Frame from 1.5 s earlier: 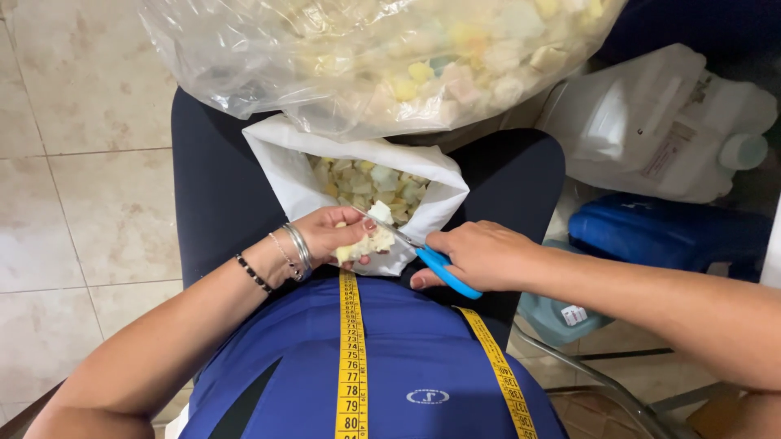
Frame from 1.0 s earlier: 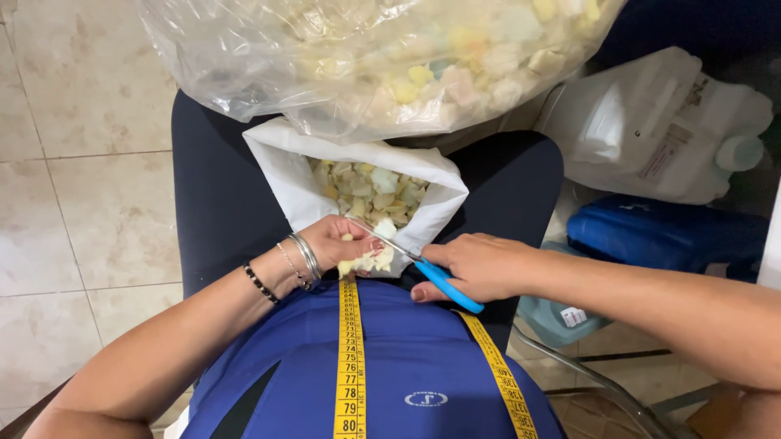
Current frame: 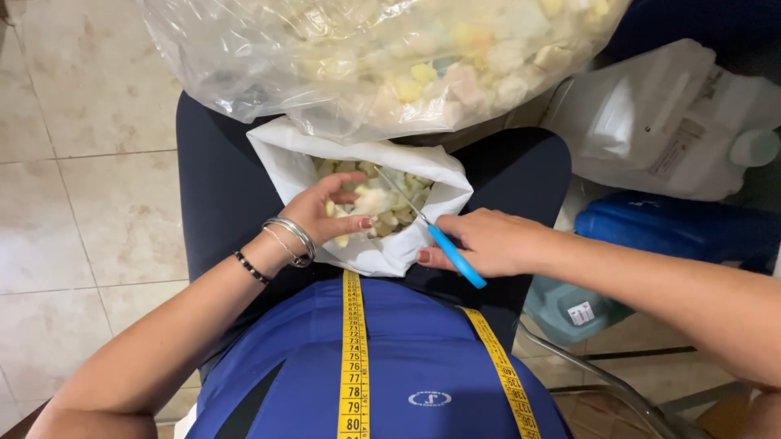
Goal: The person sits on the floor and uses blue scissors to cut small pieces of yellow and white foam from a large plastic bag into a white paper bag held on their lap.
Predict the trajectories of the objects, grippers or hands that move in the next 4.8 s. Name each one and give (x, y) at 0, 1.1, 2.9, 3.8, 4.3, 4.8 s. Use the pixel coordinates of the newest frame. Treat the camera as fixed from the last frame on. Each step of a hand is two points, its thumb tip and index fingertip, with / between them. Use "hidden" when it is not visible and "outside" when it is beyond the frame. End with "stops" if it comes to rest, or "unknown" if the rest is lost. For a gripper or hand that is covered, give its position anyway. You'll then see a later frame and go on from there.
blue-handled scissors: (433, 229) (428, 256) (443, 288) (458, 238) (472, 207) (466, 181)
ragged cream foam piece: (370, 200) (375, 216) hidden hidden hidden hidden
left hand: (375, 225)/(363, 174) (381, 226)/(377, 222) (373, 35)/(357, 48) outside outside outside
right hand: (417, 253)/(444, 251) (413, 285)/(446, 270) (461, 344)/(443, 269) (455, 301)/(443, 219) (454, 253)/(451, 208) (444, 220)/(453, 193)

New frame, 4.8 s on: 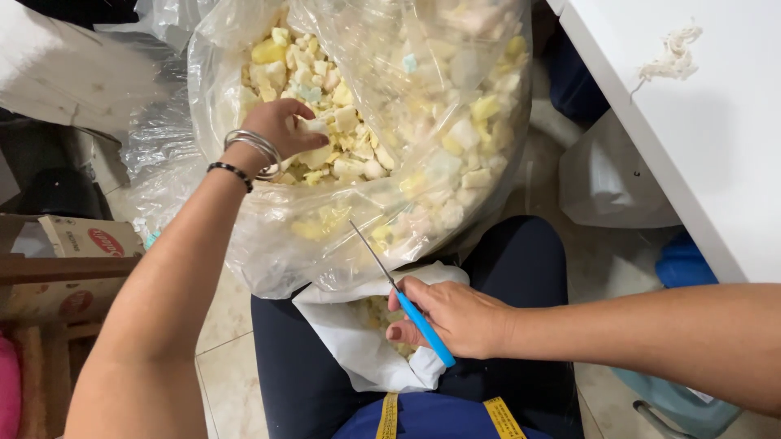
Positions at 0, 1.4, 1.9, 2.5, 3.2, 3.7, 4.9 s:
blue-handled scissors: (403, 299) (402, 365) (410, 377) (415, 378) (413, 376) (413, 375) (411, 367)
pale yellow foam chunk: (315, 126) (346, 342) (383, 358) (401, 364) (393, 359) (399, 372) (384, 355)
left hand: (327, 141)/(310, 117) (351, 351)/(327, 332) (381, 363)/(360, 351) (398, 368)/(379, 351) (389, 372)/(370, 345) (394, 378)/(375, 354) (380, 362)/(381, 349)
right hand: (390, 334)/(400, 309) (393, 410)/(413, 362) (402, 410)/(432, 382) (407, 408)/(435, 386) (407, 410)/(428, 377) (409, 407)/(434, 384) (406, 398)/(440, 373)

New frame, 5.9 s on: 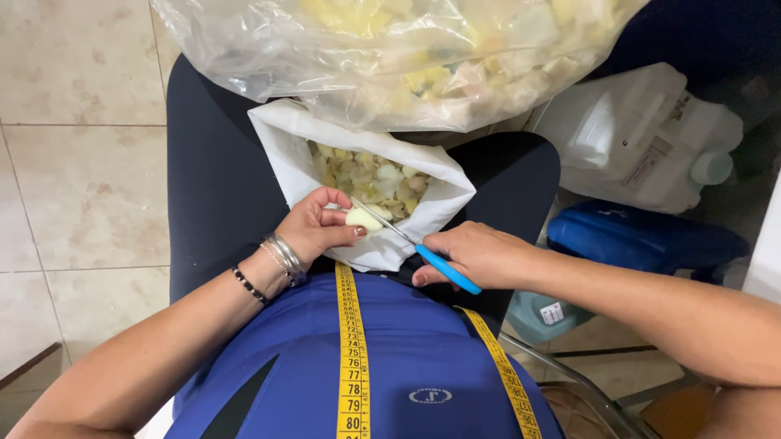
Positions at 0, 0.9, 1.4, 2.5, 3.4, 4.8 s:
blue-handled scissors: (419, 248) (423, 244) (423, 253) (430, 250) (433, 241) (486, 227)
left hand: (363, 232)/(349, 205) (361, 229)/(361, 206) (370, 242)/(355, 219) (357, 229)/(338, 209) (356, 220)/(338, 196) outside
right hand: (410, 274)/(439, 270) (414, 272)/(449, 261) (415, 284)/(435, 261) (418, 281)/(450, 267) (421, 274)/(450, 261) (489, 291)/(469, 206)

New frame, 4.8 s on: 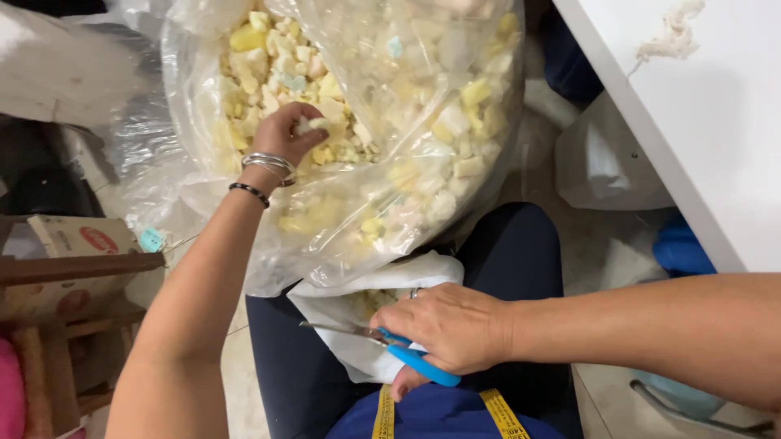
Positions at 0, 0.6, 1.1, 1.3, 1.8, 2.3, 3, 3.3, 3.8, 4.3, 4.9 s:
blue-handled scissors: (390, 344) (392, 262) (393, 284) (393, 286) (397, 289) (394, 287) (394, 309) (396, 300) (390, 302) stops
white and yellow foam clump: (312, 126) (264, 206) (369, 293) (377, 300) (384, 308) (388, 312) (395, 329) (393, 322) (390, 323) (384, 331) (383, 325)
left hand: (327, 134)/(318, 122) (285, 208)/(278, 186) (364, 283)/(364, 269) (372, 292)/(375, 279) (371, 312)/(370, 290) (383, 315)/(379, 296) (394, 330)/(391, 306) (382, 332)/(375, 299) (382, 339)/(376, 308) (408, 351)/(395, 305) (389, 335)/(383, 307)
right hand: (396, 402)/(381, 330) (372, 309)/(379, 265) (386, 319)/(391, 267) (389, 318)/(392, 270) (400, 311)/(397, 272) (396, 318)/(393, 276) (403, 328)/(393, 288) (405, 321)/(395, 281) (399, 325)/(390, 285) (388, 334)/(382, 283) (390, 324)/(384, 280)

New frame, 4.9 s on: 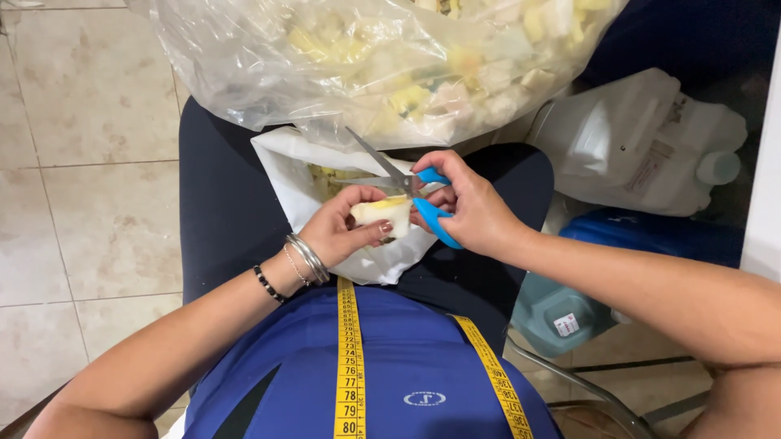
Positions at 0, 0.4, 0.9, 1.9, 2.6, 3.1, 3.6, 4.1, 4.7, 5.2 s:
blue-handled scissors: (412, 189) (409, 200) (414, 249) (412, 252) (411, 251) (412, 252) (413, 259) stops
white and yellow foam clump: (382, 216) (363, 214) (356, 225) (360, 233) (360, 235) (360, 235) (369, 248) (364, 247) (373, 236) (362, 242)
left hand: (389, 229)/(384, 197) (366, 216)/(365, 198) (356, 232)/(359, 216) (364, 242)/(362, 232) (364, 239)/(360, 235) (364, 238)/(362, 234) (373, 254)/(371, 250) (370, 251)/(372, 245) (368, 240)/(374, 233) (365, 238)/(366, 236)
right hand: (410, 217)/(417, 167) (402, 236)/(411, 186) (406, 291)/(422, 251) (407, 294)/(431, 258) (409, 291)/(433, 258) (408, 289)/(433, 257) (410, 297)/(429, 266) (401, 289)/(428, 270) (403, 296)/(429, 269) (398, 286)/(433, 276)

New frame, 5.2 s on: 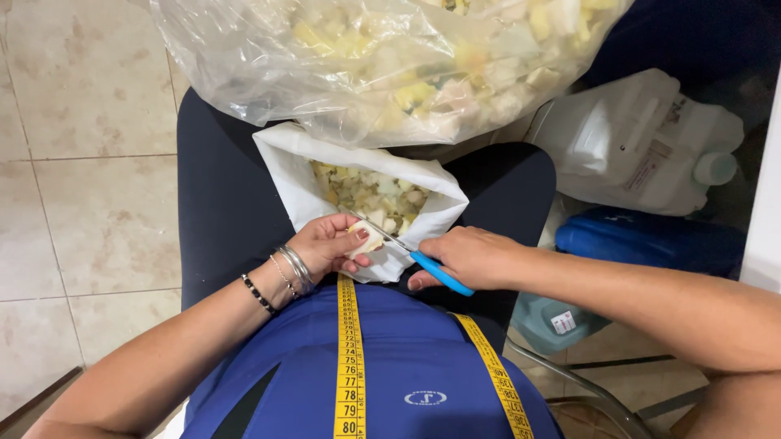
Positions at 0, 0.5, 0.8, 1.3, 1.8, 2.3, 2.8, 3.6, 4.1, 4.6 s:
blue-handled scissors: (415, 254) (418, 257) (414, 255) (426, 258) (414, 259) (430, 253) (451, 258) (440, 216) (424, 265) (418, 254)
small cream foam piece: hidden hidden hidden hidden hidden hidden hidden (348, 133) (375, 232) (365, 237)
left hand: (368, 234)/(369, 232) (371, 242)/(367, 227) (365, 237)/(358, 226) (354, 233)/(346, 211) (359, 243)/(335, 220) (353, 226)/(341, 203) outside (349, 144)/(343, 118) (371, 241)/(370, 229) (369, 241)/(368, 233)
right hand: (403, 282)/(437, 272) (409, 293)/(433, 268) (401, 281)/(434, 270) (420, 292)/(443, 268) (408, 291)/(430, 273) (420, 289)/(436, 251) (458, 315)/(441, 241) (431, 255)/(439, 219) (418, 306)/(433, 268) (411, 285)/(438, 268)

